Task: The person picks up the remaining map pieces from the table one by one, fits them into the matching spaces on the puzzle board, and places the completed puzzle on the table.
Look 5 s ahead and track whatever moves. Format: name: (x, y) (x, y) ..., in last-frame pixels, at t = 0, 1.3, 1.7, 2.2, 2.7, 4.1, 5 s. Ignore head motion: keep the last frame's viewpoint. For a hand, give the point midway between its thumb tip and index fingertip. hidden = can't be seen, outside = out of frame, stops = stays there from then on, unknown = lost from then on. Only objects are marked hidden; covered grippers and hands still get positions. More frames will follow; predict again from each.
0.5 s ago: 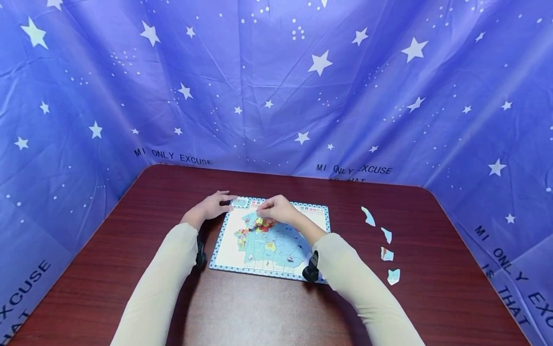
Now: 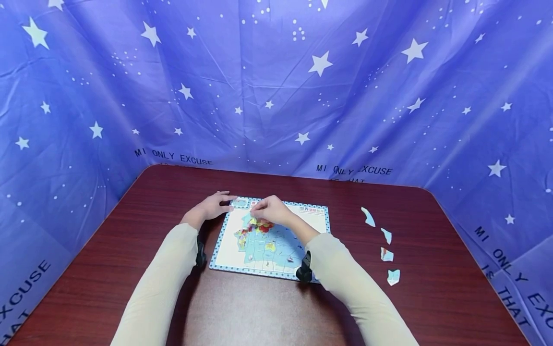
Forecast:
narrow curved blue puzzle piece: (247, 220) (237, 223) stops
right hand: (253, 215) (241, 218) (241, 220) (242, 220) (244, 221) (240, 226) (236, 229)

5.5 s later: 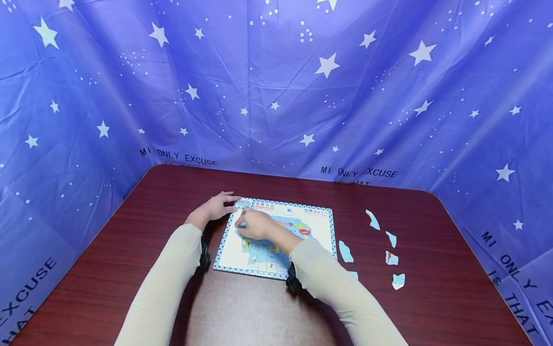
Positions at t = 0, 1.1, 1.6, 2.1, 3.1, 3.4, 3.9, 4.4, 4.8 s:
right hand: (238, 232) (240, 230) (251, 226) (273, 224) (319, 227) (332, 233) (347, 244) (347, 250) (348, 251)

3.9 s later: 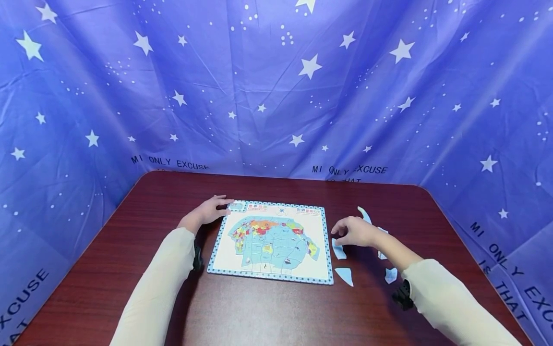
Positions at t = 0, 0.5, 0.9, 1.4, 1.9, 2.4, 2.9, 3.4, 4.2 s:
broad oblong blue puzzle piece: (339, 250) (338, 249) (338, 249) (338, 249) (340, 246) (342, 244) (343, 246) (344, 244) (331, 237)
right hand: (338, 241) (339, 247) (339, 248) (339, 249) (341, 243) (343, 239) (345, 238) (345, 236) (332, 227)

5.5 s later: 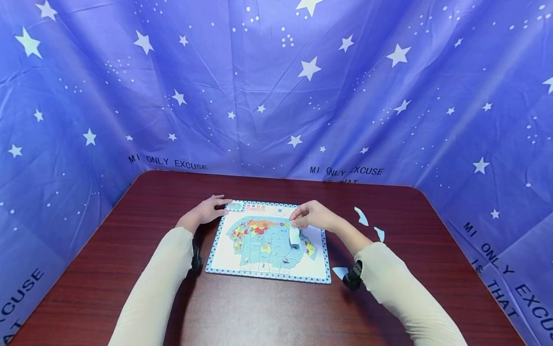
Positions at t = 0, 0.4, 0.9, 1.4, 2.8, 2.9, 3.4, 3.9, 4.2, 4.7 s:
broad oblong blue puzzle piece: (295, 235) (285, 234) (273, 234) (263, 236) (240, 240) (238, 241) (232, 243) (228, 245) stops
right hand: (295, 223) (285, 223) (273, 223) (262, 225) (238, 230) (237, 230) (231, 233) (226, 234) stops

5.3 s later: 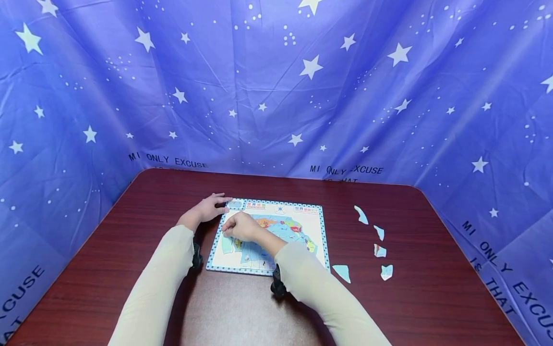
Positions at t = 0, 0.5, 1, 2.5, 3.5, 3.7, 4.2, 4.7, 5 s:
right hand: (225, 234) (229, 237) (227, 244) stops

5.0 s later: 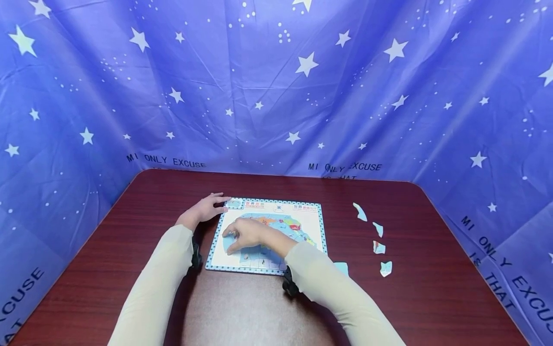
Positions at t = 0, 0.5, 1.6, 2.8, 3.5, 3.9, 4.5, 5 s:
right hand: (227, 247) (241, 245) (293, 237) (339, 261) (343, 270) (343, 271) (342, 267) (344, 261)

